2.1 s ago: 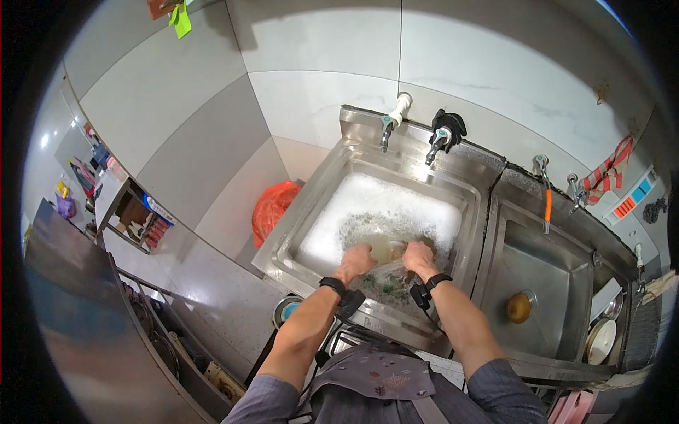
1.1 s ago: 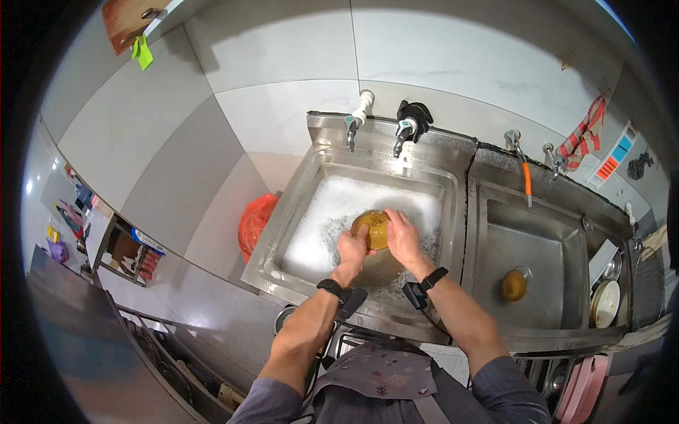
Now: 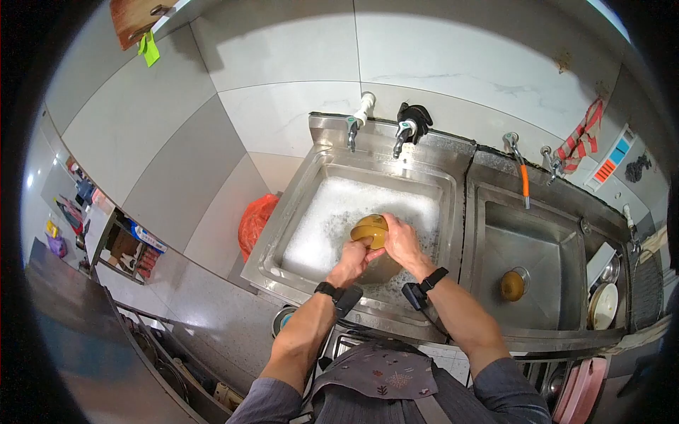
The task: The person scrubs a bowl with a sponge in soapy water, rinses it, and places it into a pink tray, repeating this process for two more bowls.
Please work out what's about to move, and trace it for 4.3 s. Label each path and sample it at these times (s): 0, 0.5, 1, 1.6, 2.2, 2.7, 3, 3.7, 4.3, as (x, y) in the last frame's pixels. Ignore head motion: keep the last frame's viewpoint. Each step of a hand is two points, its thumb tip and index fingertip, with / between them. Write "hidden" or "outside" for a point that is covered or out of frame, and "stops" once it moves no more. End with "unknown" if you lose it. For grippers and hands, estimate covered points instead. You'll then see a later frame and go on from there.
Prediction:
amber glass bowl: (369, 231) (371, 235) (376, 246) (372, 251) (375, 230) (375, 230) (377, 230) (508, 241) hidden
left hand: (370, 239)/(375, 232) (365, 241)/(369, 235) (364, 251)/(365, 256) (360, 244)/(358, 242) (360, 239)/(364, 234) (360, 237)/(360, 224) (361, 235)/(364, 220) (379, 264)/(376, 261) (355, 270)/(353, 267)
right hand: (391, 231)/(386, 217) (385, 232)/(384, 218) (390, 244)/(391, 236) (376, 237)/(375, 232) (382, 229)/(391, 229) (387, 230)/(387, 233) (390, 230)/(390, 226) (517, 247)/(520, 247) (414, 219)/(417, 225)

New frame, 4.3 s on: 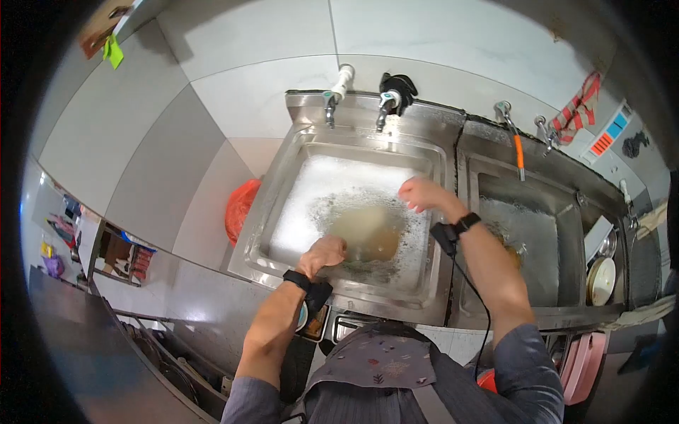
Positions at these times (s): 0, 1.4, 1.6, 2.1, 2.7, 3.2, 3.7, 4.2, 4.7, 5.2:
amber glass bowl: hidden (358, 246) (346, 240) (321, 224) (333, 228) (353, 211) (353, 218) (356, 222) (356, 214) (351, 213)
green scrubbing cloth: hidden hidden hidden hidden (353, 242) (361, 218) (365, 226) (369, 239) (364, 235) (360, 233)
left hand: (344, 254)/(342, 251) (345, 242)/(350, 236) (334, 237)/(333, 231) (310, 225)/(303, 220) (326, 229)/(325, 227) (353, 223)/(351, 214) (346, 226)/(348, 215) (351, 229)/(350, 217) (350, 224)/(341, 206) (351, 224)/(336, 208)
right hand: (403, 196)/(407, 202) (369, 243)/(365, 238) (367, 254)/(364, 249) (343, 262)/(335, 251) (354, 226)/(356, 221) (363, 219)/(368, 218) (370, 217)/(376, 215) (364, 226)/(374, 221) (357, 225)/(362, 222) (353, 229)/(355, 230)

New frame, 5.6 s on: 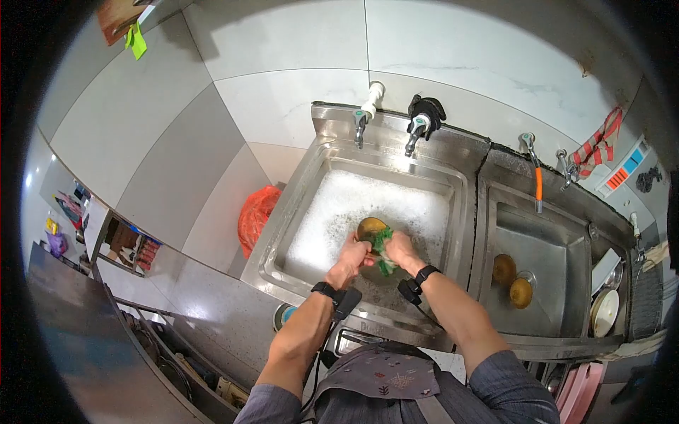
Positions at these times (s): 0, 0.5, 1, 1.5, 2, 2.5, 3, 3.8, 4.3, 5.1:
right hand: (382, 243)/(390, 241) (388, 244)/(392, 239) (387, 248)/(396, 241) (383, 243)/(393, 238) (375, 250)/(379, 244) (379, 248)/(379, 250) (375, 248)/(377, 248) (378, 246)/(378, 241) (379, 250)/(384, 252) (378, 245)/(378, 246)

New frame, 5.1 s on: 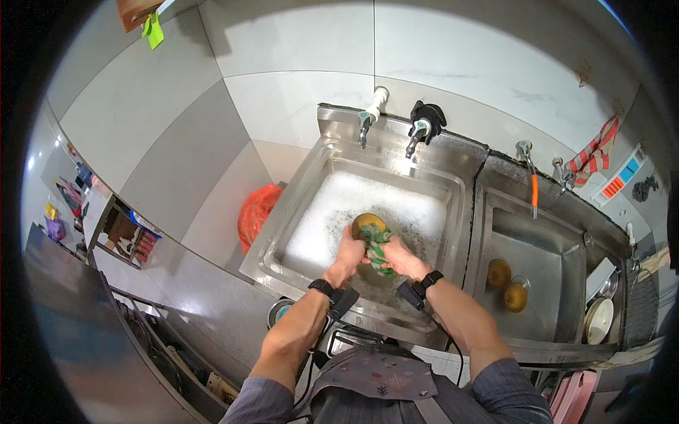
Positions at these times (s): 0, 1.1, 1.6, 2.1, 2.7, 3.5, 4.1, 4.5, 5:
amber glass bowl: (368, 229) (377, 235) (376, 243) (377, 247) (380, 242) (375, 240) (372, 240) (368, 239) (366, 243)
green scrubbing cloth: (377, 248) hidden (388, 233) (388, 235) (388, 235) (385, 258) (382, 256) stops
left hand: (361, 239)/(358, 224) (369, 232)/(367, 233) (369, 229)/(374, 231) (372, 231)/(379, 235) (373, 228)/(381, 232) (364, 251)/(368, 234) (367, 246)/(370, 240) (365, 249)/(367, 246) (362, 250)/(364, 249)
right hand: (376, 243)/(376, 244) (381, 246)/(381, 236) (383, 255)/(375, 250) (391, 260)/(381, 258) (386, 257)/(377, 252) (383, 248)/(400, 257) (386, 245)/(396, 251) (385, 245)/(394, 247) (384, 250)/(392, 251)

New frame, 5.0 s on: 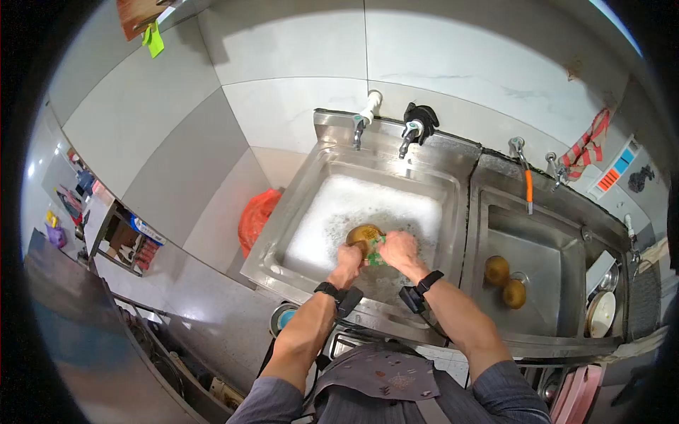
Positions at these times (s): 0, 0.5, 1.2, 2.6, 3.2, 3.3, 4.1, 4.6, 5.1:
amber glass bowl: (364, 238) (362, 236) (365, 231) (367, 227) (370, 230) (367, 231) (366, 228) (366, 227) (378, 244)
green scrubbing cloth: (376, 252) (375, 251) (376, 244) (378, 233) (386, 243) (384, 244) (345, 231) (385, 243) (391, 244)
left hand: (359, 246)/(362, 245) (360, 246)/(363, 244) (361, 240)/(361, 239) (357, 237)/(361, 234) (361, 256)/(367, 245) (359, 257)/(364, 249) (355, 235)/(360, 233) (359, 225)/(368, 225) (374, 242)/(379, 240)
right hand: (381, 244)/(389, 245) (382, 243)/(390, 246) (379, 233)/(390, 235) (383, 228)/(392, 219) (385, 230)/(391, 232) (384, 235)/(391, 237) (350, 244)/(347, 230) (389, 214)/(379, 221) (371, 221)/(370, 220)

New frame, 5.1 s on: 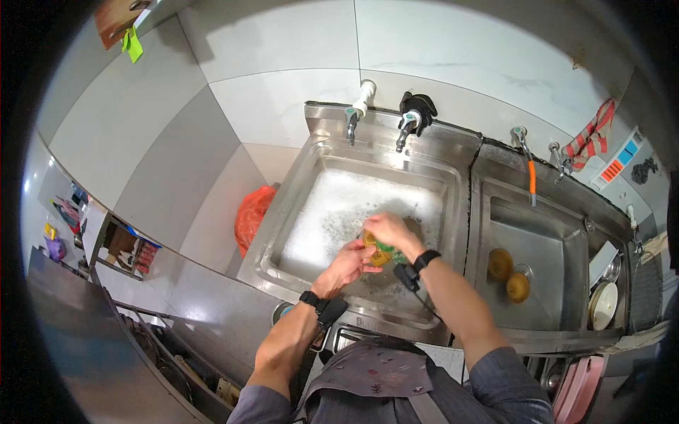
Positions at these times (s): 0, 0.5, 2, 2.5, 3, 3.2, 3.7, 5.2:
amber glass bowl: (377, 248) (367, 220) (377, 253) (379, 233) (377, 237) (377, 238) (377, 236) (375, 248)
green scrubbing cloth: (390, 250) (375, 257) hidden (389, 270) (389, 270) (389, 270) (389, 270) hidden
left hand: (373, 247)/(378, 244) (365, 228)/(371, 223) (366, 250)/(362, 245) (365, 246)/(367, 246) (365, 249)/(362, 247) (367, 249)/(363, 249) (368, 251)/(359, 246) (359, 253)/(356, 250)
right hand: (369, 224)/(368, 223) (389, 211)/(374, 217) (385, 247)/(381, 238) (384, 228)/(394, 222) (389, 238)/(391, 226) (386, 239)/(384, 231) (384, 241)/(381, 230) (389, 247)/(391, 244)

